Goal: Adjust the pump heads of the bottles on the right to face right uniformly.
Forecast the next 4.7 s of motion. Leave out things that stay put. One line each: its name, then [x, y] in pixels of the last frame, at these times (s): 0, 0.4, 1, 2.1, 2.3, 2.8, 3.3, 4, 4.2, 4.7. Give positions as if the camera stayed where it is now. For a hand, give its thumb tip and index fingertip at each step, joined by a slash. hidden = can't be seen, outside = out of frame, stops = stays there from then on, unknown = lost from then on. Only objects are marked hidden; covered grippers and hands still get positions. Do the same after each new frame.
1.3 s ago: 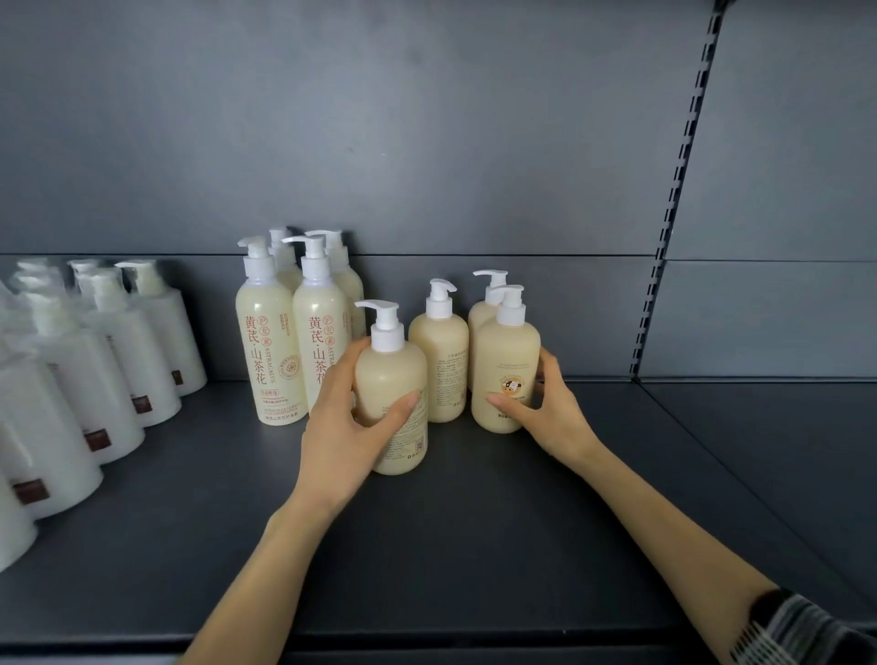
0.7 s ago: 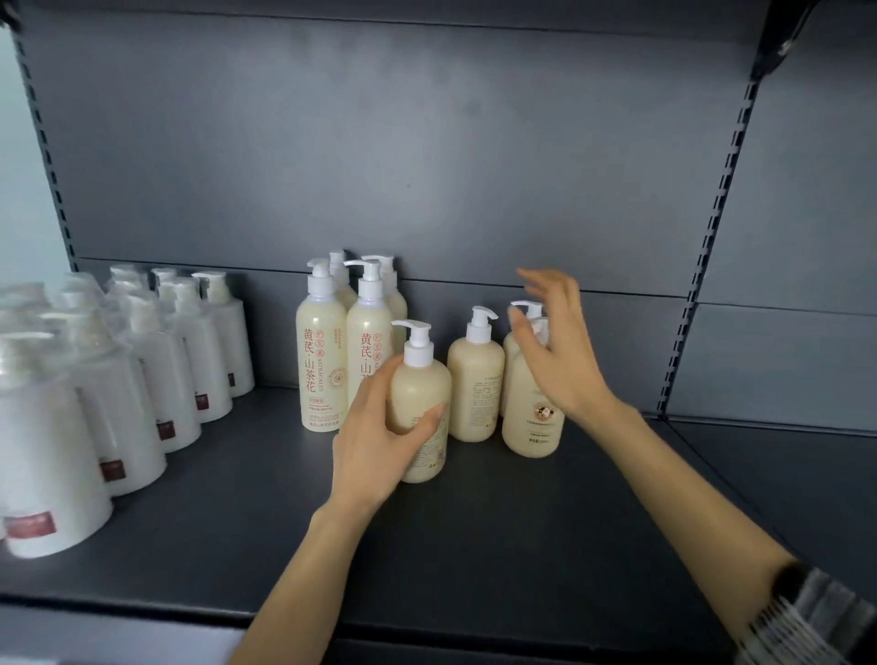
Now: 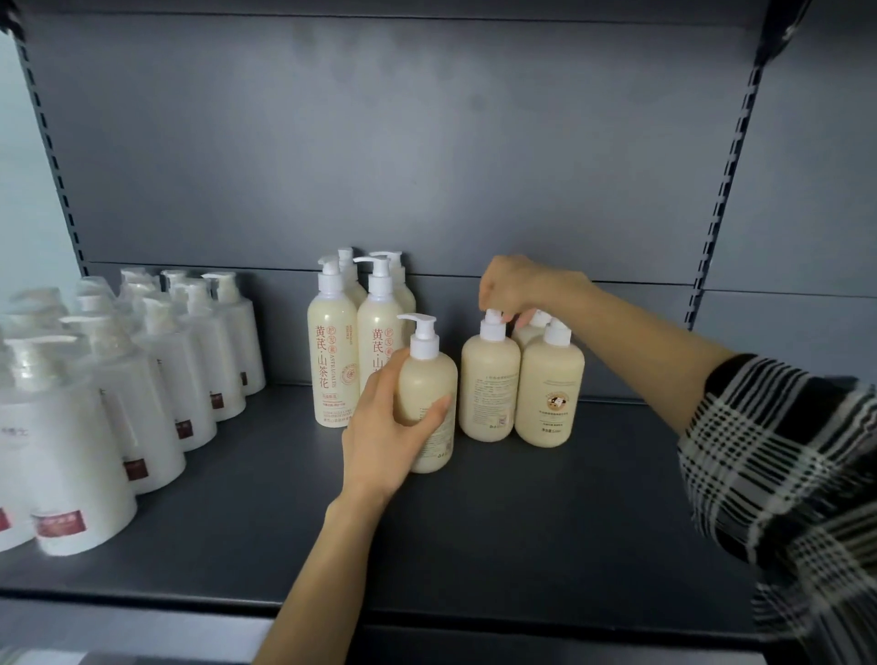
cream pump bottle with cow logo: [428, 407] [428, 408] [427, 406] [430, 410] [431, 408] [454, 417] [512, 471] [606, 483] [612, 477] [599, 471]
cream pump bottle with cow logo: [489, 385] [489, 385] [491, 402] [589, 434] [588, 431] [607, 433] [625, 440] stops
left hand: [449, 400]/[411, 345] [449, 398]/[410, 346] [448, 395]/[407, 344] [451, 399]/[414, 348] [451, 399]/[414, 348] [476, 407]/[443, 358] [528, 469]/[509, 395] [527, 465]/[538, 421] [554, 457]/[559, 424] [574, 498]/[555, 427]
right hand: [493, 304]/[489, 316] [496, 316]/[477, 314] [491, 348]/[487, 333] [563, 384]/[575, 318] [533, 446]/[582, 380] [540, 439]/[579, 378] [586, 412]/[613, 373] [651, 469]/[631, 420] [628, 495]/[643, 430] [586, 524]/[634, 432]

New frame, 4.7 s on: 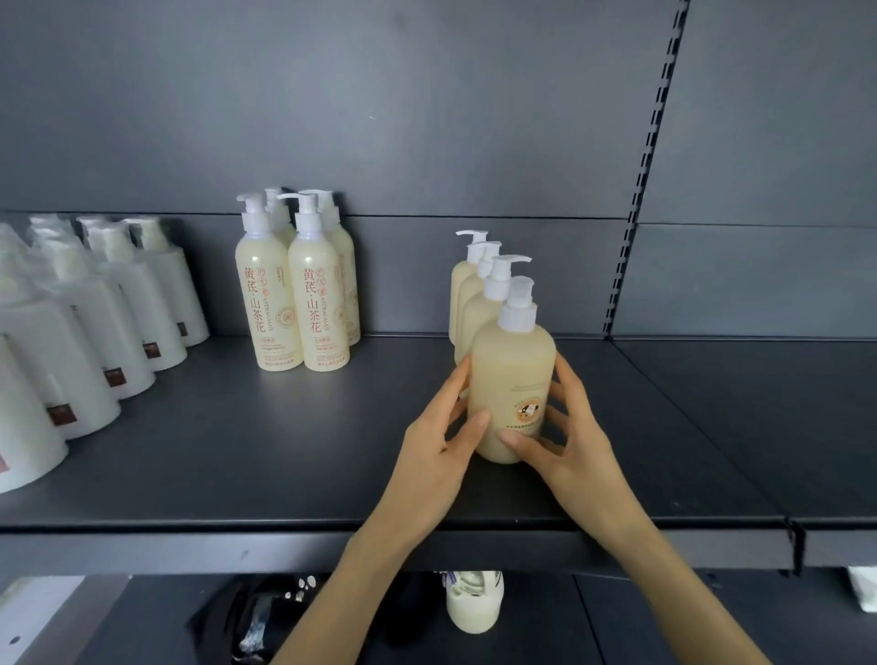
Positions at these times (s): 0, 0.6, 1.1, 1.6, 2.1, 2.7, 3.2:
left hand: [488, 413]/[472, 351] [464, 364]/[457, 328] [457, 333]/[475, 312] [490, 437]/[461, 351] [488, 436]/[475, 360] [482, 434]/[473, 378] [428, 463]/[427, 396]
right hand: [498, 435]/[540, 349] [554, 369]/[549, 331] [538, 329]/[502, 325] [520, 410]/[521, 352] [505, 422]/[525, 353] [484, 428]/[513, 374] [496, 432]/[524, 380]

